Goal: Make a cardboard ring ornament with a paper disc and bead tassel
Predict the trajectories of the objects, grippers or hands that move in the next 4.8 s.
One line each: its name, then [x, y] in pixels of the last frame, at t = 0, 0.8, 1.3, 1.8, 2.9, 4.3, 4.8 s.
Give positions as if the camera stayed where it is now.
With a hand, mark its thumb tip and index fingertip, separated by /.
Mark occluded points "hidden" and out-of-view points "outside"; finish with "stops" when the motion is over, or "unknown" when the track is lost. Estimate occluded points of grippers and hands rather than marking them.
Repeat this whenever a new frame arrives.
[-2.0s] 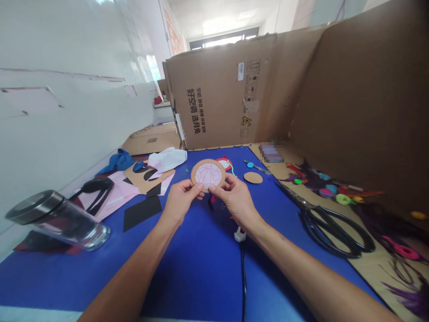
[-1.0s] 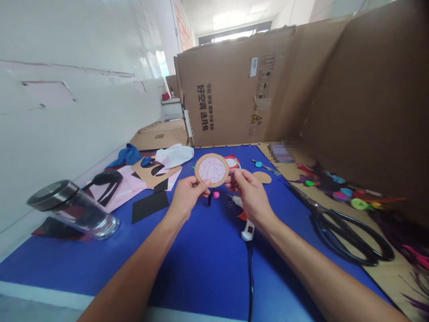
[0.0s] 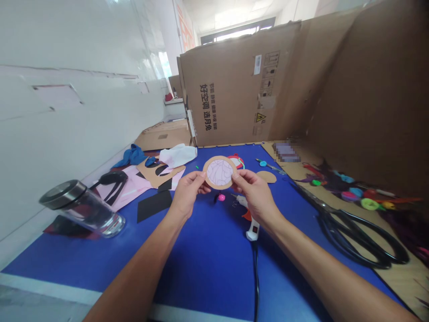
cardboard ring ornament with paper disc and pink bead tassel: [219, 173] [214, 176] [215, 179] [215, 184] [217, 195] stops
left hand: [210, 171]/[208, 180] [210, 178]/[205, 171] [206, 168]/[210, 178] [209, 176]/[208, 171] [219, 185]/[219, 188] [219, 187]/[218, 189] [218, 189]/[219, 191]
right hand: [231, 172]/[230, 177] [229, 179]/[230, 166] [226, 180]/[224, 182] [222, 182]/[222, 185] [223, 184]/[221, 189] stops

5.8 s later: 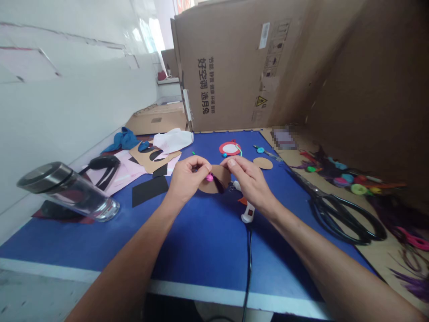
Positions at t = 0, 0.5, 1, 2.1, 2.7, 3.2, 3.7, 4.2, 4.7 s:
cardboard ring ornament with paper disc and pink bead tassel: [214, 179] [214, 173] [216, 167] [215, 156] [203, 152] [215, 162] [210, 170] [214, 165] [214, 161]
left hand: [213, 166]/[210, 170] [211, 158]/[210, 162] [207, 162]/[208, 165] [205, 154]/[201, 159] [203, 156]/[194, 159] [211, 164]/[204, 168] [211, 161]/[207, 162] [208, 165]/[210, 165] [200, 165]/[210, 167]
right hand: [226, 161]/[221, 171] [222, 165]/[224, 171] [226, 160]/[226, 164] [228, 158]/[230, 168] [227, 157]/[226, 164] [225, 158]/[227, 164] [218, 165]/[222, 170] [223, 166]/[222, 169] [230, 165]/[225, 168]

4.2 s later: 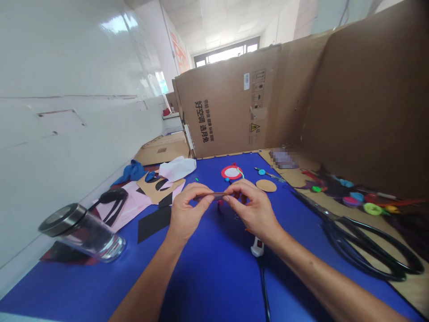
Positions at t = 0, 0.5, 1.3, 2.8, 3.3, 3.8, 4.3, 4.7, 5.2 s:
cardboard ring ornament with paper disc and pink bead tassel: [217, 195] [216, 193] [212, 191] [212, 193] [207, 188] [204, 187] [201, 187] [199, 186] [205, 186]
large black scissors: [347, 235] [347, 235] [347, 235] [347, 235] [347, 235] [344, 232] [333, 229] [259, 198] [264, 203]
left hand: [211, 196]/[213, 196] [203, 197]/[212, 200] [214, 191]/[211, 189] [216, 193]/[211, 193] [213, 190]/[207, 187] [209, 188]/[203, 185] [204, 186]/[202, 185] [202, 185]/[199, 183] [208, 186]/[203, 183]
right hand: [225, 196]/[225, 199] [231, 195]/[226, 199] [223, 192]/[230, 192] [235, 181]/[236, 187] [323, 210]/[311, 204] [348, 233]/[336, 216] [312, 227]/[308, 215] [245, 200]/[247, 188] [248, 205]/[247, 196]

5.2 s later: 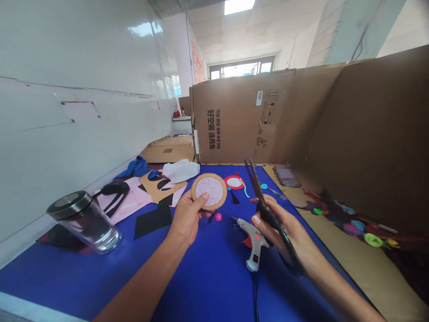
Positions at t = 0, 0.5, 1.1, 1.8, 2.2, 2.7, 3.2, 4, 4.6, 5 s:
cardboard ring ornament with paper disc and pink bead tassel: [209, 191] [214, 193] [217, 196] stops
large black scissors: [267, 216] [263, 223] [258, 225] stops
left hand: [212, 192]/[208, 189] [218, 195]/[212, 189] [223, 198]/[217, 192] stops
right hand: [250, 216]/[249, 207] [248, 218]/[246, 227] [243, 221]/[247, 231] [242, 220]/[245, 231] [242, 221]/[246, 231] [241, 222]/[240, 225] [241, 222]/[240, 226] [242, 222]/[240, 227] stops

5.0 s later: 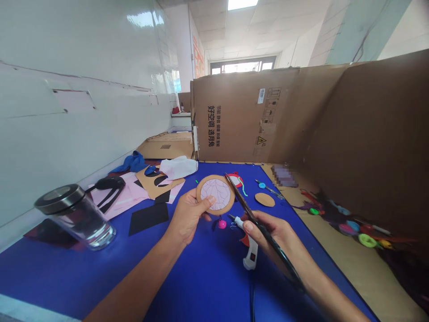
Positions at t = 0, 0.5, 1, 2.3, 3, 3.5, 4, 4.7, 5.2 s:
cardboard ring ornament with paper disc and pink bead tassel: [215, 194] [214, 195] [214, 196] [212, 197] [210, 196] [205, 193] [203, 193] [208, 198] [210, 200]
large black scissors: [257, 224] [257, 224] [255, 225] [256, 227] [270, 218] [266, 221] [261, 224] [258, 229] [257, 230]
left hand: [220, 198]/[216, 192] [220, 198]/[215, 193] [219, 200]/[213, 196] [216, 203]/[211, 196] [213, 196]/[209, 193] [208, 191]/[205, 187] [205, 190]/[202, 184] [211, 191]/[209, 187] [214, 193]/[212, 190]
right hand: [240, 221]/[240, 228] [241, 222]/[241, 229] [239, 224]/[240, 230] [240, 224]/[241, 235] [252, 210]/[247, 214] [254, 212]/[251, 225] [246, 217]/[244, 231] [241, 228]/[238, 230] [240, 225]/[238, 232]

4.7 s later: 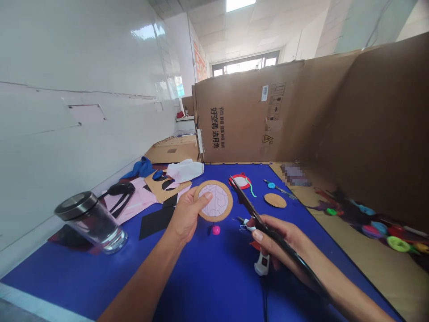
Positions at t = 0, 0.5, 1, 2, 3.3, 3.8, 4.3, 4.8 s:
right hand: [249, 231]/[247, 233] [248, 228]/[247, 235] [246, 230]/[247, 237] [244, 231]/[246, 238] [243, 233]/[250, 246] [243, 233]/[249, 245] [244, 235]/[248, 248] [248, 223]/[255, 238]

